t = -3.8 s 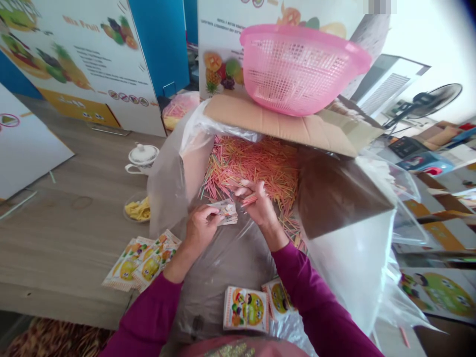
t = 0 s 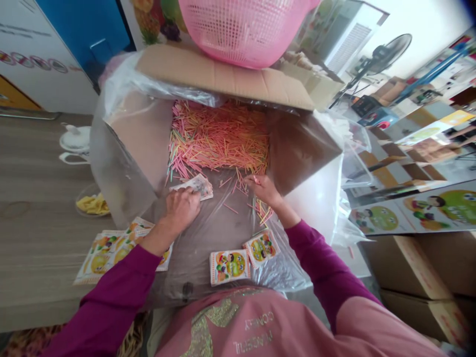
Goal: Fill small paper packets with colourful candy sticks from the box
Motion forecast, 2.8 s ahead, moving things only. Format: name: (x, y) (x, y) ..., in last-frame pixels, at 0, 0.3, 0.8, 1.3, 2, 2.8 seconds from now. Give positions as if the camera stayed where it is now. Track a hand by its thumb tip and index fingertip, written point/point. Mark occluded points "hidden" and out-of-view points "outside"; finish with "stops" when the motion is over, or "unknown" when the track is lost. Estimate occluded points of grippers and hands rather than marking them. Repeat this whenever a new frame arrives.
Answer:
bunch of colourful candy sticks: (251, 179) (253, 177) (240, 176) (252, 174) (236, 120) (233, 183)
right hand: (240, 178)/(248, 186) (246, 171)/(247, 179) (238, 179)/(239, 179) (248, 168)/(246, 174) (232, 118)/(229, 133) (226, 176)/(208, 174)

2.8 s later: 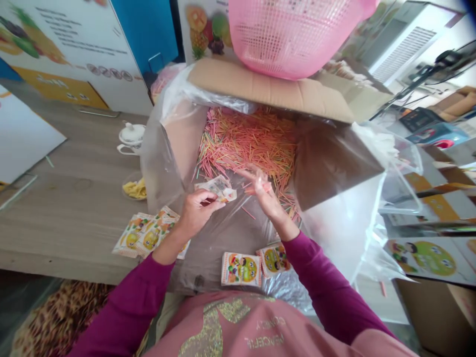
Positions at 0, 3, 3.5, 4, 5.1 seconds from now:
small fruit-print paper packet: (222, 196) (178, 248) (178, 248) (178, 248) hidden
bunch of colourful candy sticks: hidden (263, 176) hidden hidden (247, 174)
left hand: (225, 202)/(220, 202) (215, 199)/(215, 205) (213, 198)/(215, 203) (211, 195)/(216, 198) (226, 193)/(223, 193)
right hand: (249, 179)/(232, 176) (265, 154)/(261, 168) unknown

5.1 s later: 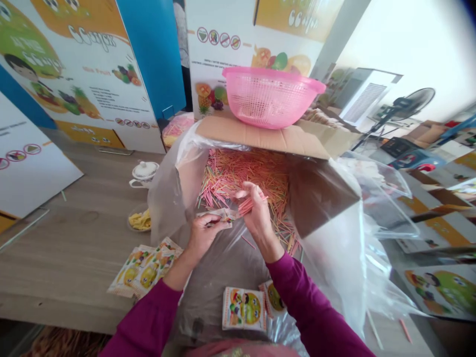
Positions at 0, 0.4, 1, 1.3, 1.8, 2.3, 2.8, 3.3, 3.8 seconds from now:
small fruit-print paper packet: (225, 217) (229, 217) (229, 186) (229, 179) (229, 177) (218, 235) (209, 259) (205, 262) (220, 279)
bunch of colourful candy sticks: (247, 204) (247, 207) (245, 174) (235, 172) hidden hidden hidden hidden hidden
left hand: (228, 222)/(225, 222) (233, 220)/(231, 219) (232, 188)/(231, 187) (233, 181)/(231, 181) (229, 182)/(227, 185) (215, 236)/(217, 236) (209, 260)/(212, 261) (216, 266)/(216, 259) (222, 281)/(224, 276)
right hand: (252, 182)/(244, 186) (252, 186)/(242, 186) (251, 158)/(244, 159) (236, 157)/(228, 161) (226, 181)/(227, 177) (229, 240)/(220, 236) (211, 255)/(210, 260) (211, 260)/(206, 266) (244, 224)/(246, 227)

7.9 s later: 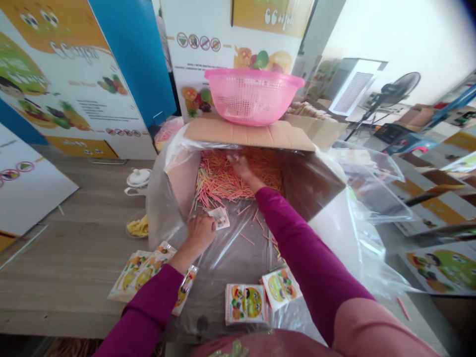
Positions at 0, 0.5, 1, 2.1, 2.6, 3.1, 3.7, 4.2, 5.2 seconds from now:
small fruit-print paper packet: (216, 219) (217, 220) (223, 248) (184, 288) stops
small fruit-print paper packet: hidden hidden (213, 221) (213, 221) (213, 221) (213, 221) (216, 219) (218, 239) (228, 246)
bunch of colourful candy sticks: hidden (243, 166) (241, 231) hidden hidden hidden hidden hidden hidden
bunch of colourful candy sticks: hidden hidden hidden hidden hidden hidden (237, 214) (232, 210) (240, 241)
left hand: (212, 223)/(214, 228) (214, 222)/(213, 224) (229, 251)/(225, 249) (180, 285)/(189, 270) (209, 236)/(216, 234) (211, 230)/(213, 230) (211, 227)/(214, 232) (215, 249)/(220, 250) (232, 254)/(231, 254)

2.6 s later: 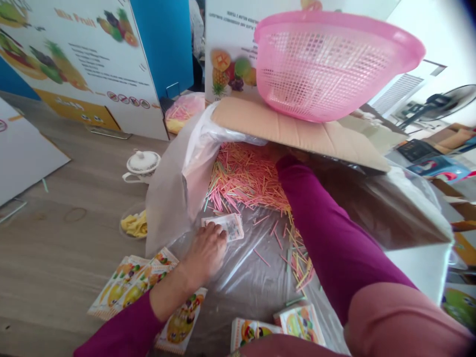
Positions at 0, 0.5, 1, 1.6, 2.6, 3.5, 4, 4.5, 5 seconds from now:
small fruit-print paper packet: (225, 228) (225, 228) (228, 226) (228, 251) (249, 277) (248, 303) (240, 297) (188, 317) (186, 314)
bunch of colourful candy sticks: hidden hidden (256, 228) (262, 233) (271, 284) hidden hidden hidden hidden
left hand: (218, 247)/(225, 243) (220, 239)/(222, 238) (221, 235)/(223, 240) (223, 264)/(228, 264) (250, 285)/(248, 283) (260, 302)/(254, 286) (255, 314)/(248, 296) (185, 313)/(183, 317) (185, 302)/(188, 286)

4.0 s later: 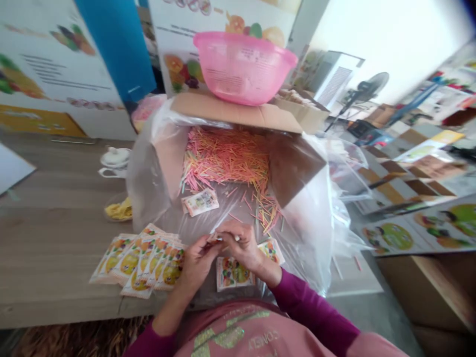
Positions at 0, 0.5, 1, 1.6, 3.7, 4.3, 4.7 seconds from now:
small fruit-print paper packet: (216, 239) (181, 272) stops
bunch of colourful candy sticks: hidden hidden hidden hidden (266, 194) (243, 188) (236, 197)
left hand: (226, 243)/(224, 240) (176, 266)/(176, 272) (176, 259)/(177, 252) (175, 264)/(177, 253) (204, 208)/(207, 211) stops
right hand: (220, 234)/(212, 241) (283, 226)/(269, 220) (274, 218)/(268, 217) (267, 231)/(267, 215) (263, 197)/(262, 199) (236, 187)/(242, 193) (242, 196)/(234, 194)

